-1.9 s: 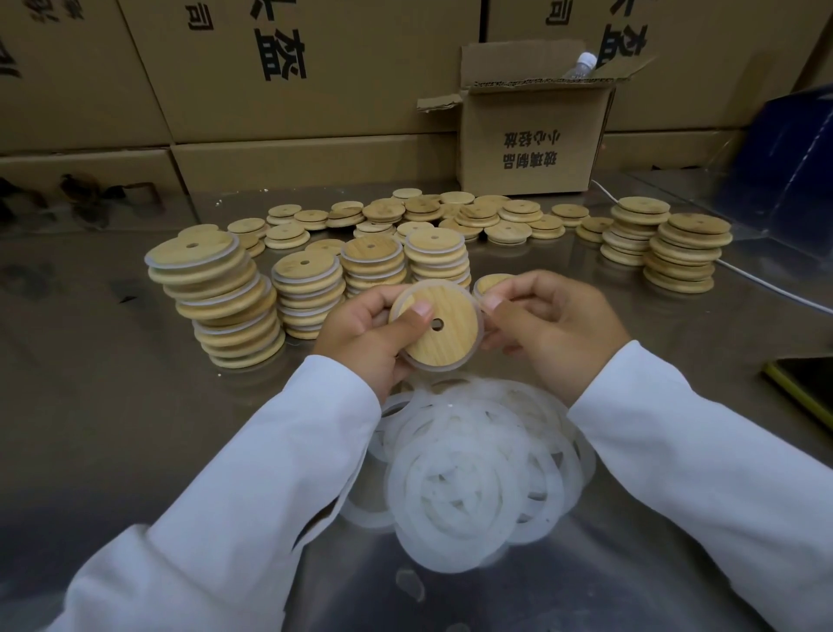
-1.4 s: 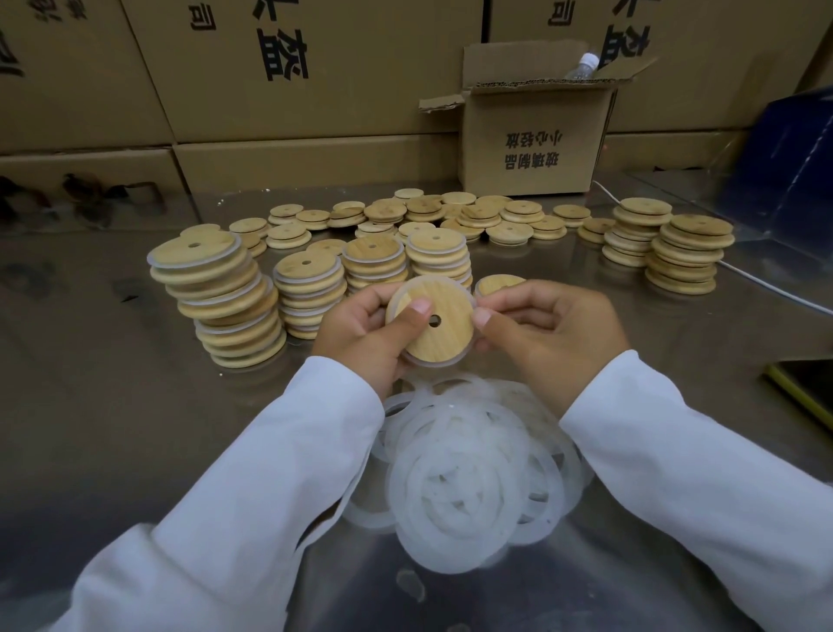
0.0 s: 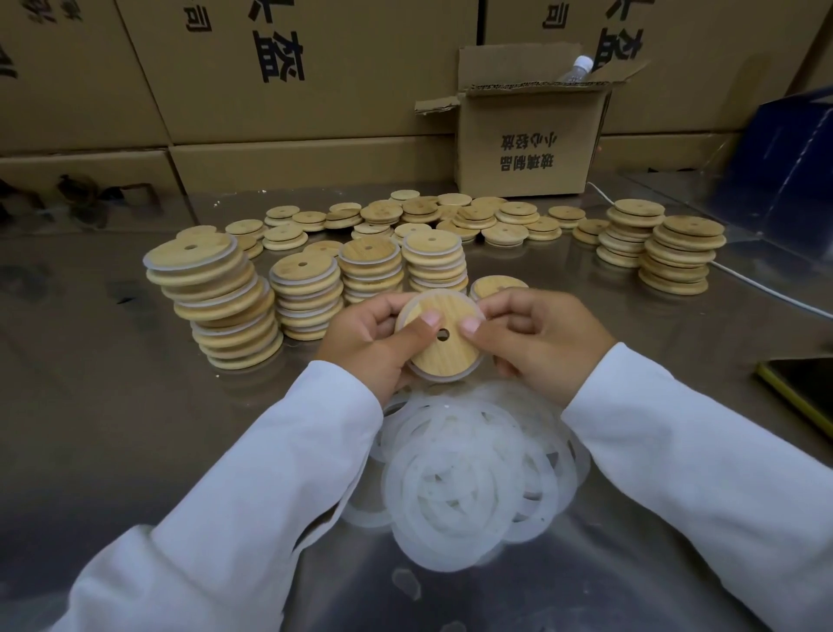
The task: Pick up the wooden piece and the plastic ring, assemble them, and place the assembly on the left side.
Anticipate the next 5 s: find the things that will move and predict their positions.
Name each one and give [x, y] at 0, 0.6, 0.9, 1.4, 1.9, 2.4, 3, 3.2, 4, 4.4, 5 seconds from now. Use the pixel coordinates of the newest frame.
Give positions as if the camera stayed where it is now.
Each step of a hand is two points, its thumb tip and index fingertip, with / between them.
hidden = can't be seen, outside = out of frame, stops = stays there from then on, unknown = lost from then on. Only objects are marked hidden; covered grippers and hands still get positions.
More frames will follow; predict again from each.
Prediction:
round wooden lid: [441, 335] [505, 280] [497, 271] stops
translucent plastic ring: [441, 336] [505, 280] [497, 272] stops
round wooden lid: [691, 229] [691, 229] [691, 229] [691, 224] [592, 162] [428, 299] [431, 316] [433, 320] [468, 323] [464, 324] [455, 312]
translucent plastic ring: hidden hidden hidden hidden hidden hidden [450, 401] [452, 400] [463, 332] [462, 330] [460, 316]
left hand: [438, 314]/[444, 301] [445, 307]/[441, 288] [441, 305]/[438, 286] [442, 305]/[439, 279] [434, 296]/[439, 277] [418, 297]/[427, 304] [419, 300]/[429, 305] [421, 301]/[430, 309] [456, 308]/[470, 305] [450, 305]/[467, 297] [437, 294]/[456, 289]
right hand: [452, 322]/[454, 321] [522, 285]/[518, 287] [531, 288]/[526, 278] [657, 227]/[677, 216] [550, 185]/[608, 122] [459, 332]/[455, 292] [475, 391]/[475, 384] [473, 389]/[467, 382] [474, 302]/[483, 300] [474, 298]/[481, 304] [486, 287]/[489, 293]

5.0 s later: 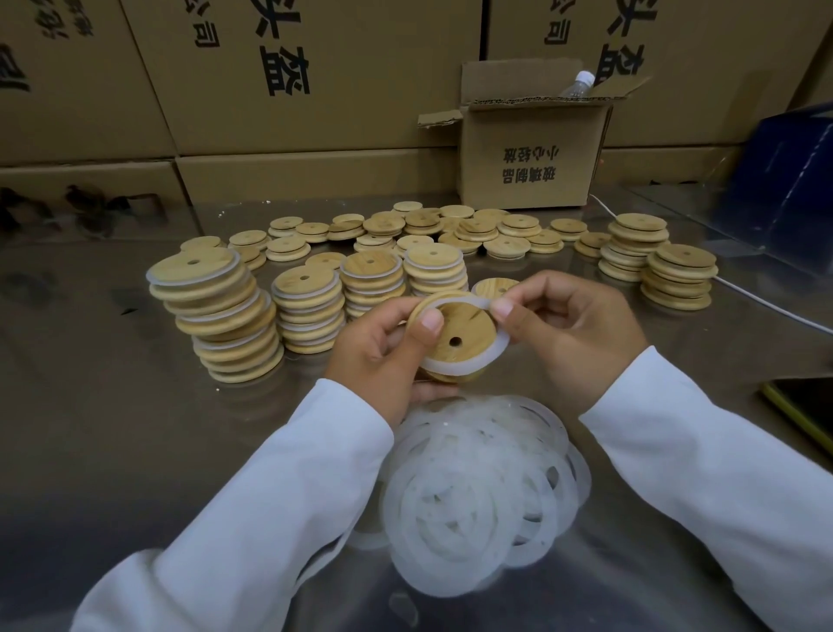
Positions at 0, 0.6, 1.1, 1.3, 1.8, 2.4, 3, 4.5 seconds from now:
round wooden lid: [454, 339] [458, 348] [455, 337] [447, 327] [456, 342] [445, 322] [455, 350] [449, 351]
translucent plastic ring: [461, 334] [460, 339] [459, 332] [449, 322] [456, 340] [449, 325] [461, 349] [450, 351]
left hand: [438, 311]/[457, 306] [452, 322]/[465, 311] [437, 314]/[456, 306] [429, 307]/[446, 299] [460, 343]/[459, 311] [439, 322]/[443, 301] [470, 352]/[463, 318] [465, 333]/[462, 333]

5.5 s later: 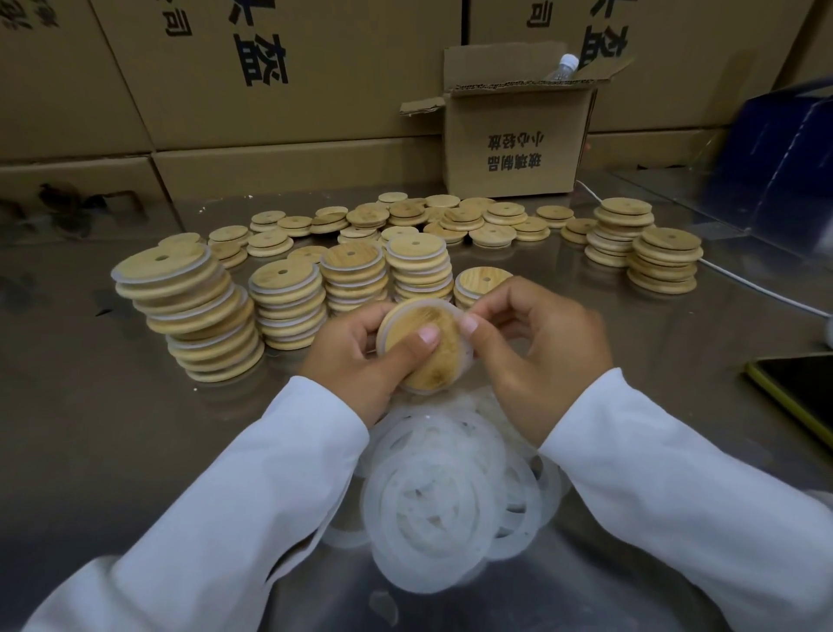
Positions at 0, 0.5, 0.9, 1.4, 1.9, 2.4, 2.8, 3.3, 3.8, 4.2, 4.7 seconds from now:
round wooden lid: [424, 345] [419, 335] [420, 346] [411, 344] [407, 340] [472, 318] [480, 262] stops
translucent plastic ring: [426, 345] [421, 335] [420, 346] [413, 344] [407, 340] [473, 322] [480, 265] stops
round wooden lid: [670, 241] [670, 241] [670, 241] [670, 241] [670, 241] [670, 241] [670, 241] [666, 237] [568, 194] [409, 325] [382, 317]
left hand: [439, 328]/[441, 312] [427, 324]/[437, 307] [441, 327]/[435, 315] [419, 318]/[426, 308] [416, 311]/[427, 306] [409, 309]/[403, 291] [403, 302]/[402, 284] [422, 322]/[418, 294] [412, 316]/[417, 291] [409, 313]/[420, 322] [380, 302]/[386, 300]
right hand: [459, 315]/[462, 325] [458, 306]/[464, 317] [450, 317]/[460, 332] [443, 324]/[453, 335] [442, 340]/[452, 342] [487, 297]/[494, 292] [502, 245]/[514, 255] [645, 237]/[672, 225] [537, 213]/[579, 163] [407, 374]/[422, 268] [443, 425]/[447, 415]

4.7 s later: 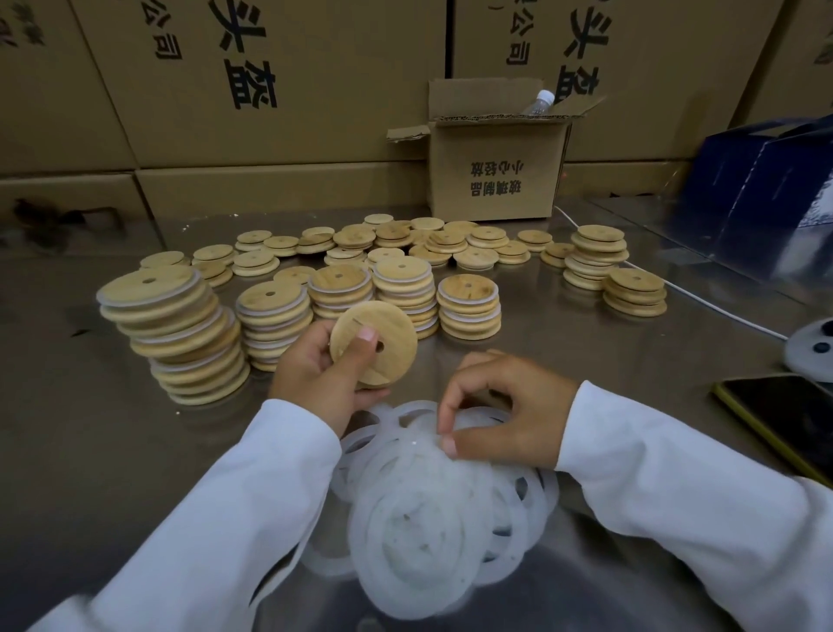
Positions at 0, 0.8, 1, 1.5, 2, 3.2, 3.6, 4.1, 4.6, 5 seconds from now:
round wooden lid: [374, 344] [419, 368] [426, 370] [427, 358] [410, 343] [406, 356] [406, 360] [412, 377] [410, 366] [413, 365]
translucent plastic ring: hidden [442, 367] [441, 367] [435, 359] [420, 340] [416, 356] [416, 355] [426, 372] [427, 360] [426, 359]
left hand: [369, 325]/[374, 323] [425, 342]/[449, 333] [431, 346]/[447, 330] [420, 337]/[440, 325] [402, 325]/[421, 313] [398, 339]/[415, 330] [404, 337]/[410, 329] [417, 354]/[421, 354] [413, 348]/[417, 345] [435, 364]/[413, 350]
right hand: [430, 447]/[435, 437] [446, 333]/[455, 329] [446, 328]/[453, 324] [458, 318]/[456, 324] [447, 328]/[449, 328] [446, 333]/[449, 341] [449, 331]/[455, 342] [450, 334]/[449, 345] [453, 324]/[455, 333] [452, 329]/[455, 339]

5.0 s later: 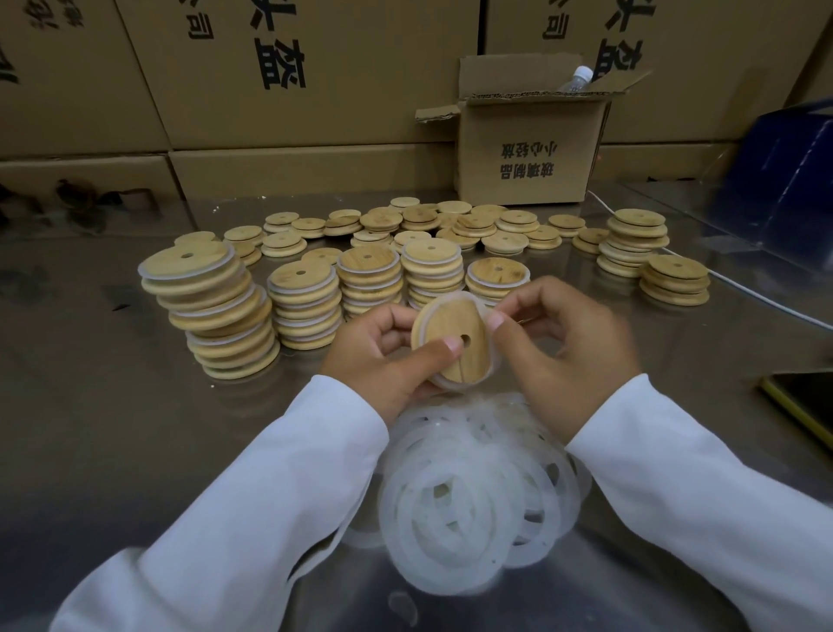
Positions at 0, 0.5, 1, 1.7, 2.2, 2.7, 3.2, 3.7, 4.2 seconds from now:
round wooden lid: [456, 340] [453, 343] [451, 332] [449, 321] [442, 322] [446, 323] [455, 327] [455, 325] [448, 328]
translucent plastic ring: [458, 340] [457, 344] [452, 332] [451, 322] [445, 323] [448, 323] [455, 327] [457, 326] [447, 329]
left hand: [467, 345]/[444, 330] [448, 336]/[447, 333] [450, 330]/[442, 318] [439, 319]/[439, 307] [430, 323]/[434, 309] [434, 323]/[439, 306] [447, 330]/[442, 314] [444, 326]/[448, 313] [438, 327]/[444, 313]
right hand: [487, 310]/[489, 320] [496, 306]/[497, 321] [490, 310]/[492, 324] [496, 299]/[491, 319] [483, 310]/[482, 335] [487, 305]/[486, 331] [495, 306]/[499, 338] [498, 299]/[499, 321] [493, 291]/[496, 296]

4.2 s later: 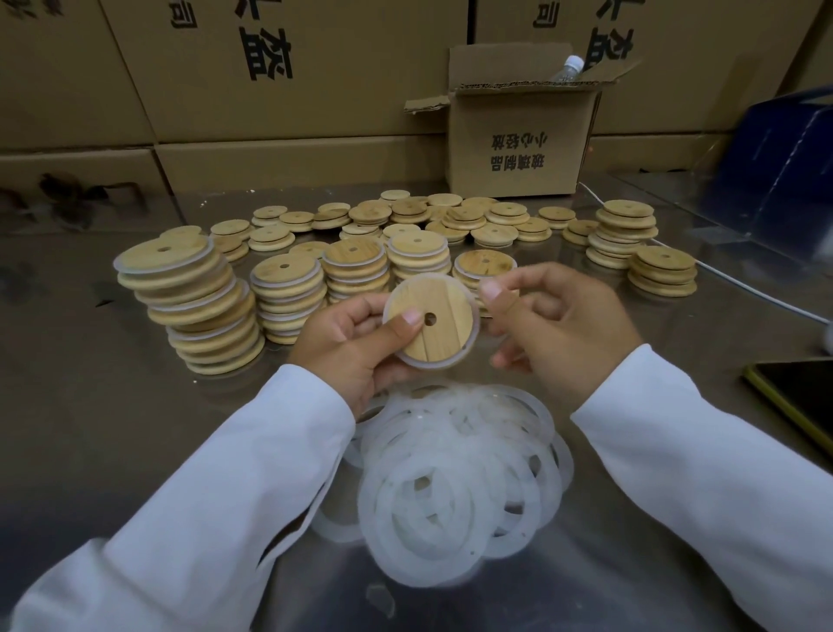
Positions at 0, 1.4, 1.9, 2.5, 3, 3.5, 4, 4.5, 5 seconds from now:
round wooden lid: [431, 321] [479, 247] stops
translucent plastic ring: [431, 322] [479, 249] stops
round wooden lid: [664, 259] [656, 263] [484, 241] [395, 326] [394, 324] [394, 323] [385, 323] [412, 337] [453, 355]
translucent plastic ring: hidden hidden hidden [427, 399] [430, 390] [438, 386] [456, 294] [462, 318] [455, 345]
left hand: [418, 319]/[427, 305] [418, 316]/[429, 295] [396, 288]/[426, 295] [394, 301]/[402, 305] [392, 297]/[396, 299] [390, 299]/[395, 296] [380, 297]/[386, 299] [405, 307]/[419, 312] [444, 331]/[468, 318]
right hand: [474, 283]/[478, 287] [628, 255]/[652, 251] [452, 270]/[480, 200] [441, 395]/[444, 379] [445, 379]/[464, 385] [453, 371]/[461, 378] [467, 299]/[472, 299] [476, 290]/[483, 298] [464, 306]/[472, 313]

